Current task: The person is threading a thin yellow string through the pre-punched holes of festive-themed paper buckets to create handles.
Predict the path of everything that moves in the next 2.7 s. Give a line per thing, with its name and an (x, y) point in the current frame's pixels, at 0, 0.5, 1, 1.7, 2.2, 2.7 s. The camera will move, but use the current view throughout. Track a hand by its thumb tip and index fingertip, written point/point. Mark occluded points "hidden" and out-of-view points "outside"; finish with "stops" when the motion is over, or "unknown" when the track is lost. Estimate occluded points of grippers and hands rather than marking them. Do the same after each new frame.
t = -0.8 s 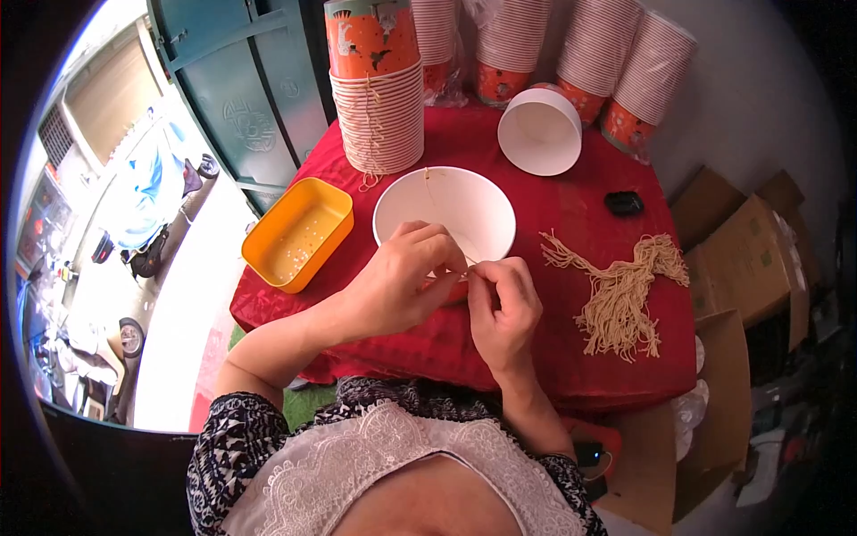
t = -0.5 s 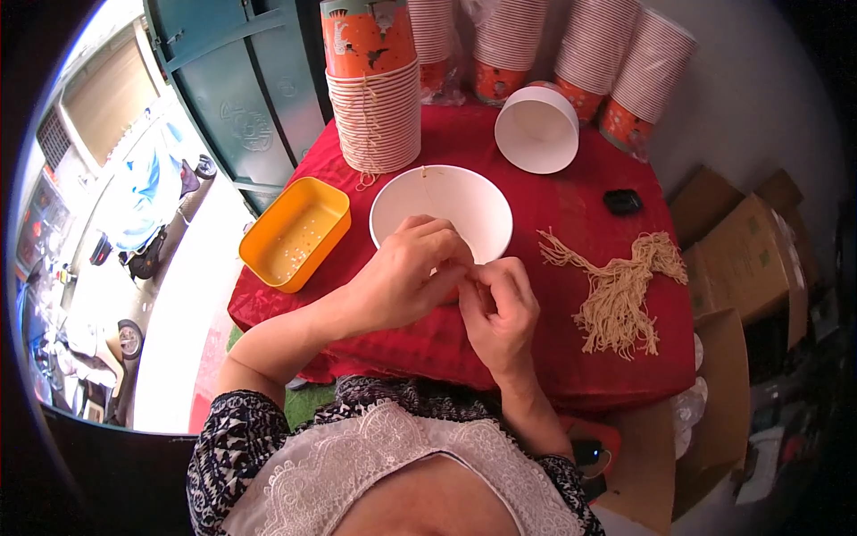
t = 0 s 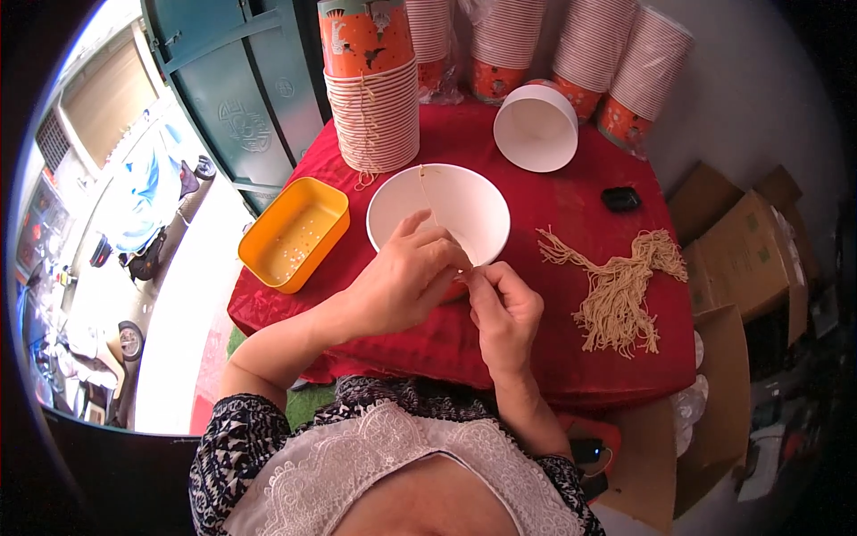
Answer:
orange festive paper bucket: (439, 220) (439, 220) (443, 229) (440, 193) (307, 144) (253, 36)
thin yellow string: (466, 257) (470, 264) (492, 253) (512, 202) (397, 197) hidden
left hand: (452, 279)/(461, 269) (454, 283)/(456, 279) (440, 284)/(439, 286) (382, 270)/(372, 244) (240, 210)/(233, 200) (204, 47)/(199, 46)
right hand: (470, 277)/(466, 282) (476, 274)/(470, 281) (499, 271)/(505, 280) (481, 274)/(491, 270) (492, 265)/(505, 227) (521, 220)/(520, 212)

